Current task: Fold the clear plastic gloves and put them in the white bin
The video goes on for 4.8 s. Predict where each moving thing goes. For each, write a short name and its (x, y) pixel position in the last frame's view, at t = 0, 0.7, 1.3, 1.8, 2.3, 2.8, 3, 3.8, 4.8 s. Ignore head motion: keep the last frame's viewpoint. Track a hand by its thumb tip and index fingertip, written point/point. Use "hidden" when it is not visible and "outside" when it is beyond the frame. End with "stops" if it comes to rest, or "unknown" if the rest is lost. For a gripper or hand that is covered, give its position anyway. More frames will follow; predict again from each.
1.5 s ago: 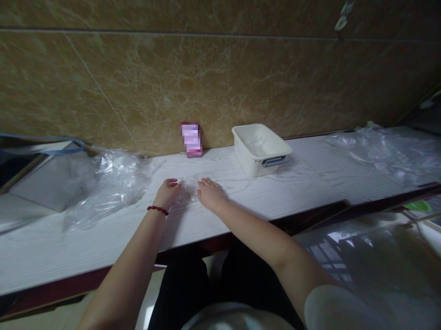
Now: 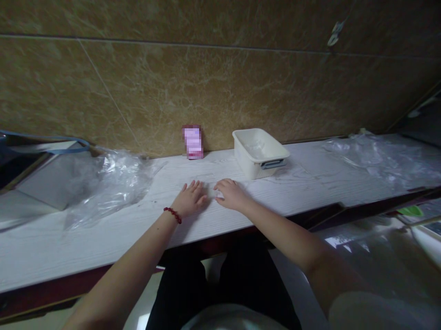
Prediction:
clear plastic glove: (210, 192) (205, 190) (195, 178) (199, 185) (200, 183) (201, 179) (198, 175) (198, 181) (196, 178)
left hand: (204, 197)/(201, 184) (204, 194)/(205, 185) (186, 168)/(195, 165) (190, 179)/(197, 176) (188, 177)/(191, 173) (192, 177)/(192, 175) (191, 176)/(189, 171) (190, 186)/(193, 173) (189, 185)/(192, 171)
right hand: (217, 198)/(215, 189) (212, 190)/(208, 186) (209, 172)/(207, 174) (205, 178)/(205, 178) (207, 176)/(207, 175) (207, 173)/(207, 169) (204, 181)/(204, 170) (205, 182)/(205, 178) (206, 180)/(206, 177)

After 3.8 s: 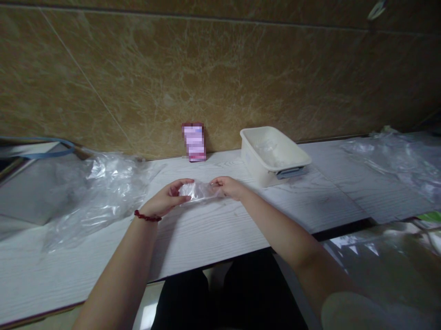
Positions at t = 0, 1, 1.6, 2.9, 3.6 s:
clear plastic glove: (201, 191) (198, 188) (200, 182) (266, 152) (267, 152)
left hand: (191, 199)/(194, 183) (190, 197)/(193, 178) (192, 195)/(188, 167) (204, 195)/(201, 172) (203, 193)/(204, 175)
right hand: (209, 192)/(209, 186) (210, 190)/(209, 186) (218, 184)/(214, 170) (274, 149)/(267, 140) (274, 144)/(269, 142)

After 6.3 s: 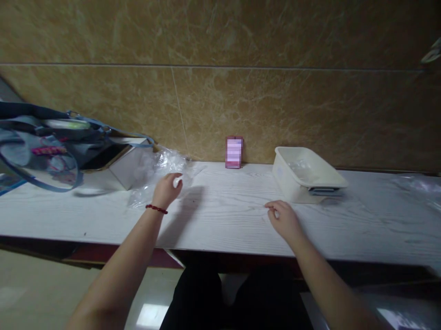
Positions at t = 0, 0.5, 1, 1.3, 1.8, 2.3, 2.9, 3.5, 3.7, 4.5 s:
clear plastic glove: hidden hidden hidden (186, 173) (233, 198) (238, 196) (224, 194) (237, 183) (240, 158) (235, 193)
right hand: (273, 209)/(265, 207) (266, 217)/(260, 215) (267, 214)/(261, 212) (252, 205)/(248, 200) (245, 191)/(242, 192) (259, 193)/(254, 190) (236, 206)/(252, 177) (252, 160)/(249, 158) (253, 136)/(251, 137) (251, 211)/(247, 211)

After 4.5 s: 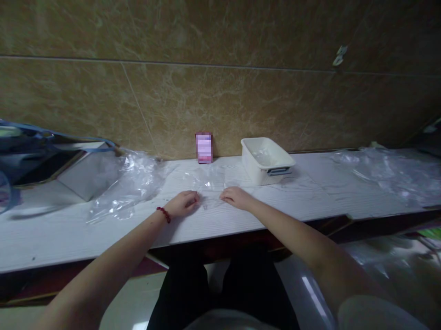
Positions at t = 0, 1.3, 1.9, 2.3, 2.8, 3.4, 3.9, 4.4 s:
clear plastic glove: (207, 185) (203, 195) stops
left hand: (198, 204)/(198, 204) (187, 179)/(186, 181) (188, 177)/(183, 171) (193, 175)/(188, 171) (190, 180)/(186, 175) (200, 179)/(197, 175) (193, 186)/(195, 182) (195, 189)/(196, 182)
right hand: (223, 199)/(220, 200) (204, 187)/(198, 187) (200, 189)/(196, 187) (200, 183)/(199, 178) (200, 190)/(193, 189) (204, 182)/(197, 177) (205, 182)/(202, 182) (205, 182)/(203, 182)

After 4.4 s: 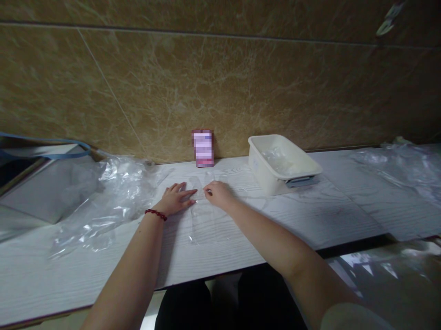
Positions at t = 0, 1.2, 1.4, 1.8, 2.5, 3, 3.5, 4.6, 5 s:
clear plastic glove: (206, 210) (207, 210) (207, 210) (207, 210) (207, 209) (207, 209) (208, 209) (219, 206) (222, 203)
left hand: (193, 201)/(195, 191) (192, 204)/(195, 193) (193, 205)/(195, 193) (191, 210)/(192, 191) (196, 200)/(197, 191) (197, 202)/(196, 190) (197, 204)/(196, 189) (238, 220)/(237, 204) (224, 191)/(226, 187)
right hand: (206, 192)/(203, 192) (211, 194)/(207, 191) (209, 194)/(207, 191) (208, 195)/(208, 188) (213, 190)/(210, 187) (212, 192)/(209, 191) (215, 191)/(213, 189) (240, 190)/(240, 185) (234, 199)/(232, 187)

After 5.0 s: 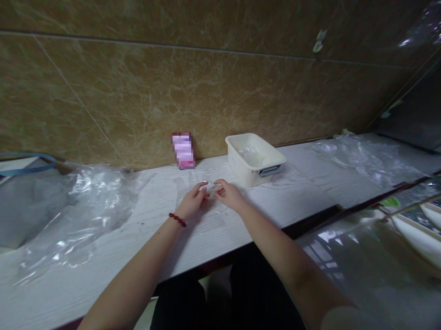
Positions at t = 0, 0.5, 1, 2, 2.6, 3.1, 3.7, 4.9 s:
clear plastic glove: (205, 200) (205, 201) (206, 202) (205, 202) (204, 202) (200, 196) (200, 205) (203, 227)
left hand: (206, 188)/(208, 184) (206, 197)/(206, 198) (205, 198)/(205, 195) (203, 205)/(206, 196) (201, 203)/(202, 194) (186, 201)/(187, 188) (182, 232)/(184, 230) (180, 256)/(188, 245)
right hand: (216, 194)/(213, 184) (216, 195)/(213, 193) (215, 200)/(212, 195) (213, 205)/(212, 194) (213, 204)/(211, 193) (217, 204)/(214, 192) (224, 237)/(218, 213) (229, 240)/(217, 239)

